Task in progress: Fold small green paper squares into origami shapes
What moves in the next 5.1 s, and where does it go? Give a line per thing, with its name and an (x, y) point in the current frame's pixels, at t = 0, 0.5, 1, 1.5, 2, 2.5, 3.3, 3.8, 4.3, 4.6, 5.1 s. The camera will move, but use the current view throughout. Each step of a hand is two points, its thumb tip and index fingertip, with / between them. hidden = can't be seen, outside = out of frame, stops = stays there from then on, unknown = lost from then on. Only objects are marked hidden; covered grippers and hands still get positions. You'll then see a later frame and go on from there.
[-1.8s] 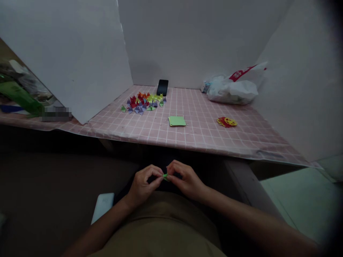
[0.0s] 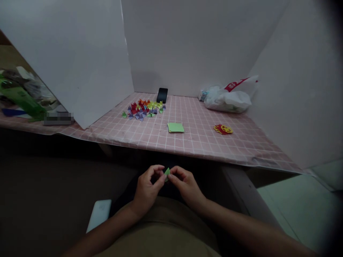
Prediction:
small folded green origami paper: (167, 173) (168, 180) (167, 181) (167, 184) (166, 188) (168, 184) (166, 177) (166, 179) stops
left hand: (164, 175)/(165, 172) (167, 178)/(168, 182) (166, 177)/(167, 181) (167, 181)/(166, 186) (168, 185)/(165, 189) (168, 182)/(166, 187) (166, 178)/(167, 185) (166, 179)/(166, 185) (166, 180)/(166, 186) stops

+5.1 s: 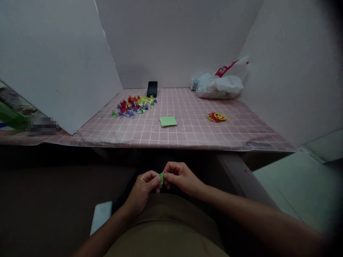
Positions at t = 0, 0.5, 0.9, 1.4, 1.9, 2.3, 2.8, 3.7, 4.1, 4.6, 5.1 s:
right hand: (161, 176)/(165, 178) (163, 176)/(164, 180) (164, 168)/(166, 178) (163, 171)/(166, 179) (161, 174)/(165, 181) (161, 173)/(165, 179) (160, 173)/(163, 177) (160, 175)/(163, 179) (159, 176)/(162, 179) stops

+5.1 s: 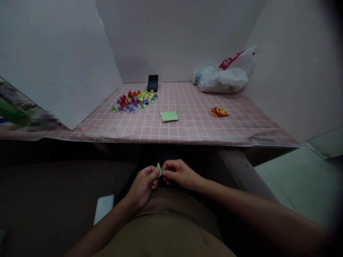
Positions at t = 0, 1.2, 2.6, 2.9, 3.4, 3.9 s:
small folded green origami paper: (159, 170) (159, 170) (158, 172) (158, 172) (158, 177) (162, 179)

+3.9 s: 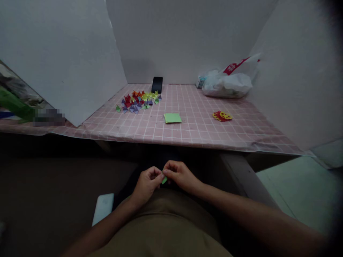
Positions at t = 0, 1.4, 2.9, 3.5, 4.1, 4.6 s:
small folded green origami paper: (164, 180) (163, 168) (161, 169) stops
left hand: (165, 173)/(162, 179) (162, 169)/(162, 176) (161, 170)/(160, 171) (162, 171)/(162, 173) (160, 168)/(159, 172) (158, 167)/(158, 173)
right hand: (162, 172)/(165, 174) (165, 165)/(167, 172) (164, 171)/(165, 175) (165, 171)/(165, 175) (165, 167)/(166, 171) (164, 167)/(165, 170)

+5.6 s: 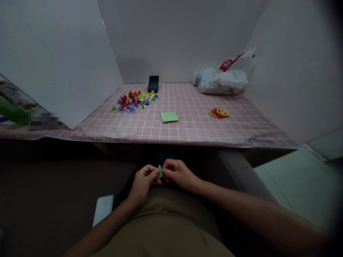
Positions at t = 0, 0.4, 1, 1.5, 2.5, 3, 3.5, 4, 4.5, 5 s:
right hand: (162, 171)/(164, 174) (160, 171)/(163, 174) (159, 172)/(163, 175) (158, 172)/(162, 175) (162, 173)/(163, 176) (161, 174)/(163, 177) (159, 173)/(162, 177) (156, 175)/(160, 179) (157, 177)/(160, 179) (159, 170)/(162, 176)

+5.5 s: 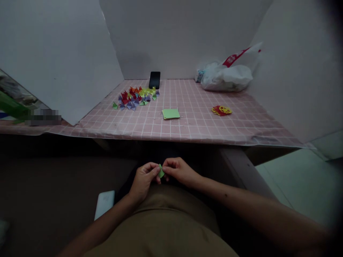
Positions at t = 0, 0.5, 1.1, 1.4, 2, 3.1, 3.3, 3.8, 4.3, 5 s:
small folded green origami paper: (161, 171) (160, 172) (158, 173) (159, 172) (160, 168) (160, 167) (160, 166) (162, 168) (163, 182) (165, 171)
left hand: (161, 167)/(160, 170) (161, 167)/(160, 171) (159, 166)/(158, 168) (159, 164)/(159, 167) (161, 166)/(160, 169) (162, 169)/(161, 172) (161, 168)/(162, 171) (161, 168)/(161, 175) (163, 177)/(158, 188) (165, 170)/(161, 180)
right hand: (160, 169)/(164, 173) (162, 170)/(163, 175) (159, 171)/(160, 175) (160, 171)/(161, 175) (161, 167)/(163, 173) (162, 165)/(164, 167) (162, 166)/(164, 169) (164, 163)/(165, 168) (161, 174)/(167, 181) (163, 162)/(171, 171)

